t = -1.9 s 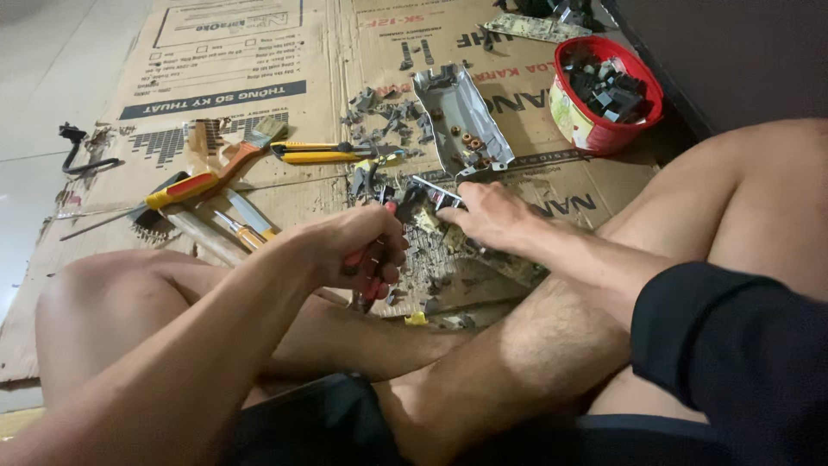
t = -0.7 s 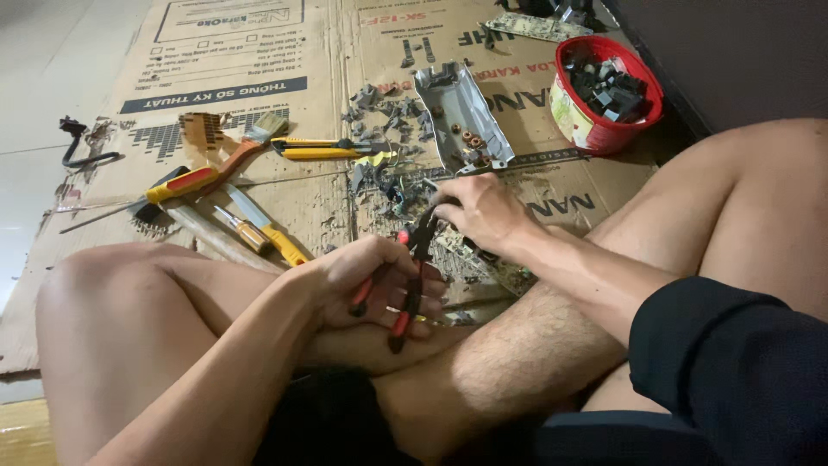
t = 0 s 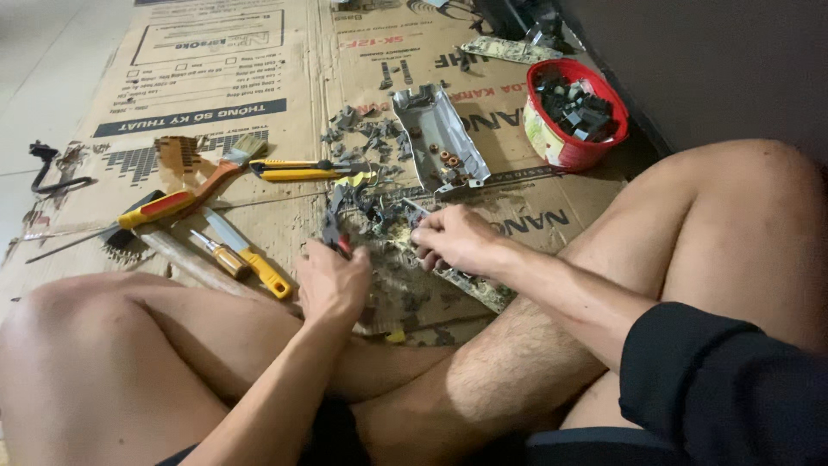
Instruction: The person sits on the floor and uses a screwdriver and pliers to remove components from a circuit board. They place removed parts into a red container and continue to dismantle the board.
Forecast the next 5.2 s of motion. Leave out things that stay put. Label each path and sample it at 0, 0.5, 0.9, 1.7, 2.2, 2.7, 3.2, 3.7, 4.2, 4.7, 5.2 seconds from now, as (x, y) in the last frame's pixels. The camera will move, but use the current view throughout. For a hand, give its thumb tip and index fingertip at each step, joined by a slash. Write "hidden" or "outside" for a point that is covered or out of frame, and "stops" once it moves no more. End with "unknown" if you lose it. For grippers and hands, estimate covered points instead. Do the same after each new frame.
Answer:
red and black pliers: (338, 238) (330, 250) (330, 250) (330, 250) (330, 250) (330, 250) (337, 257) (340, 264) (326, 240) stops
long red and yellow screwdriver: (127, 221) (127, 221) (127, 221) (127, 221) (127, 221) (127, 221) (127, 221) (127, 221) (127, 221) (168, 200) (274, 230)
circuit board with metal heat sink: (453, 268) (435, 247) (434, 248) (429, 237) (449, 253) (441, 251) (438, 253) (439, 256) (428, 242) (430, 239) (434, 246)
left hand: (369, 257)/(328, 249) (407, 260)/(408, 259) (405, 259)/(406, 258) (402, 260)/(402, 266) (401, 258)/(400, 275) (384, 263)/(391, 266) (323, 240)/(308, 235) (354, 267)/(323, 274) (269, 218)/(245, 206) (243, 208)/(220, 229) (305, 233)/(299, 239)
right hand: (417, 238)/(416, 247) (420, 254)/(425, 271) (419, 243)/(426, 265) (415, 254)/(413, 264) (527, 135)/(525, 131) (418, 258)/(437, 218) (429, 271)/(442, 230) (440, 280)/(440, 223) (433, 270)/(426, 212) (427, 262)/(420, 202) (434, 265)/(434, 213)

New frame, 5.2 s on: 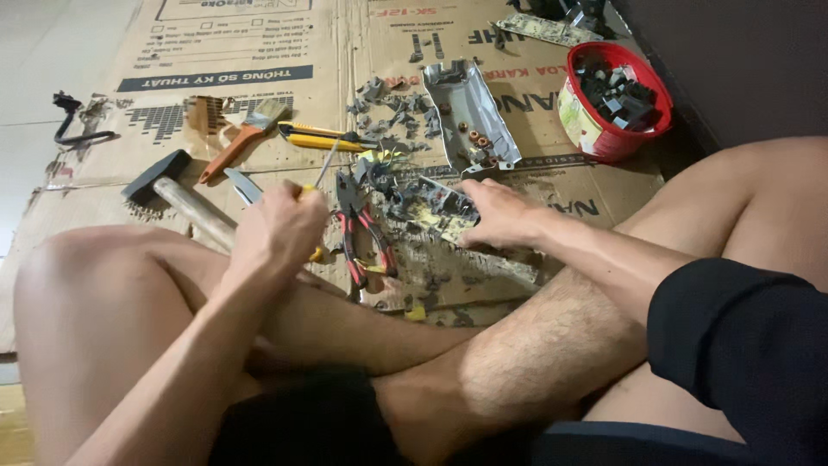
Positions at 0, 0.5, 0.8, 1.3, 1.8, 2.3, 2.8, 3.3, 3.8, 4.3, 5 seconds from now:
long red and yellow screwdriver: (308, 194) (369, 237) (380, 244) (391, 246) (393, 243) (408, 238) (410, 230) (416, 229) (417, 240) stops
circuit board with metal heat sink: (459, 227) (472, 236) (483, 249) (490, 251) (489, 248) (499, 241) stops
left hand: (334, 202)/(325, 209) (389, 243)/(370, 248) (384, 247)/(379, 247) (396, 258)/(386, 252) (386, 258)/(385, 249) (426, 253)/(417, 254) (423, 239)/(417, 254) (420, 252)/(408, 240) (444, 255)/(432, 260) (432, 244)/(423, 273) (436, 250)/(415, 264)
right hand: (456, 246)/(460, 194) (442, 212)/(452, 197) (466, 226)/(480, 218) (464, 219)/(462, 203) (468, 227)/(465, 209) (480, 211)/(474, 193) (482, 212)/(475, 198) (478, 215)/(473, 193) (487, 216)/(478, 198) (482, 219)/(473, 200) (480, 219)/(475, 198)

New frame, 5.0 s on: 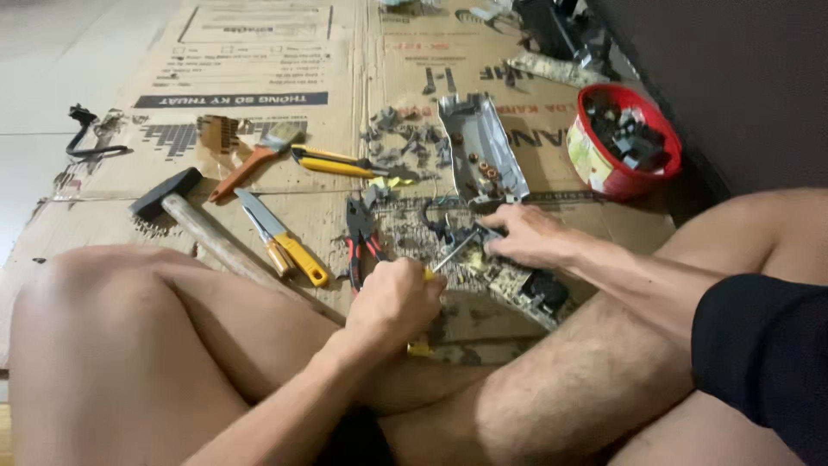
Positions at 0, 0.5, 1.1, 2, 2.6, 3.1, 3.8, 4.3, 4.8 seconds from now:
left hand: (446, 282)/(423, 294) (436, 292)/(413, 286) (452, 306)/(422, 290) (427, 284)/(412, 280) (433, 274)/(416, 287) (437, 270)/(423, 300) (447, 288)/(417, 270) (428, 297)/(414, 279) (430, 292)/(412, 278)

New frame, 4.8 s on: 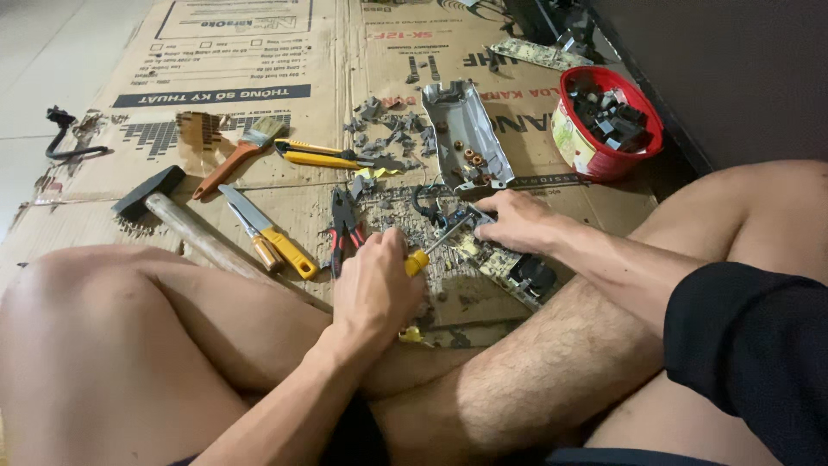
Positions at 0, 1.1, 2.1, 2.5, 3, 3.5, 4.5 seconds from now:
left hand: (416, 279)/(397, 267) (412, 250)/(405, 284) (413, 290)/(395, 271) (426, 280)/(400, 289) (410, 286)/(395, 266) (421, 281)/(405, 276) (435, 280)/(415, 295)

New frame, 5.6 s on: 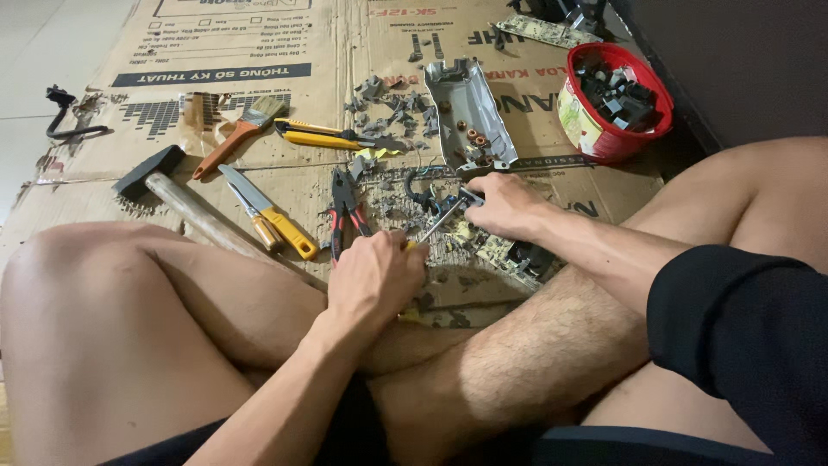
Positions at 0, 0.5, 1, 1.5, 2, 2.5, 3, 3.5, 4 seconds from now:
long red and yellow screwdriver: (413, 246) (416, 249) (371, 217) (361, 215) (367, 245) (371, 246) (353, 236) (335, 226) (352, 233)
circuit board with metal heat sink: (497, 247) (494, 245) (491, 242) (487, 236) (485, 252) (486, 253) (480, 254) stops
left hand: (424, 254)/(406, 266) (426, 253)/(405, 254) (388, 222)/(377, 234) (363, 224)/(346, 234) (435, 223)/(426, 222) (436, 225)/(429, 223) (391, 234)/(395, 216) (345, 247)/(330, 231) (322, 200)/(311, 204)
right hand: (473, 214)/(465, 199) (476, 213)/(473, 199) (468, 199)/(462, 201) (484, 213)/(494, 216) (475, 225)/(475, 229) (478, 221)/(475, 226) (467, 236)/(470, 238) (468, 229)/(478, 229) (454, 220)/(468, 228)

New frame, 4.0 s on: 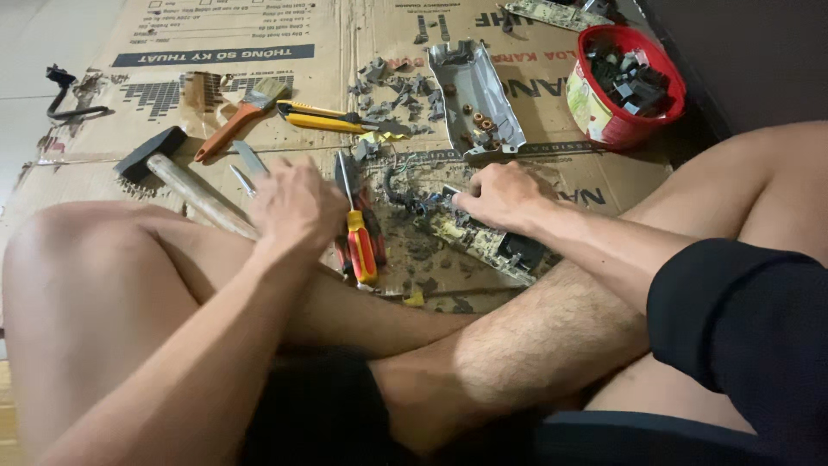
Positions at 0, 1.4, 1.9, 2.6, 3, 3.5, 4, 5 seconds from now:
small orange-handled screwdriver: (250, 189) hidden (439, 229) hidden hidden hidden (434, 229) (299, 162)
left hand: (325, 183)/(314, 187) (427, 255)/(425, 269) (449, 243)/(449, 262) (428, 255)/(433, 254) (456, 248)/(443, 239) (456, 238)/(459, 239) (444, 236)/(438, 229) (307, 179)/(306, 167)
right hand: (458, 206)/(473, 214) (458, 232)/(469, 237) (457, 226)/(474, 232) (459, 225)/(466, 227) (466, 229)/(462, 229) (457, 229)/(467, 229) (458, 234)/(464, 231) (468, 200)/(466, 209)

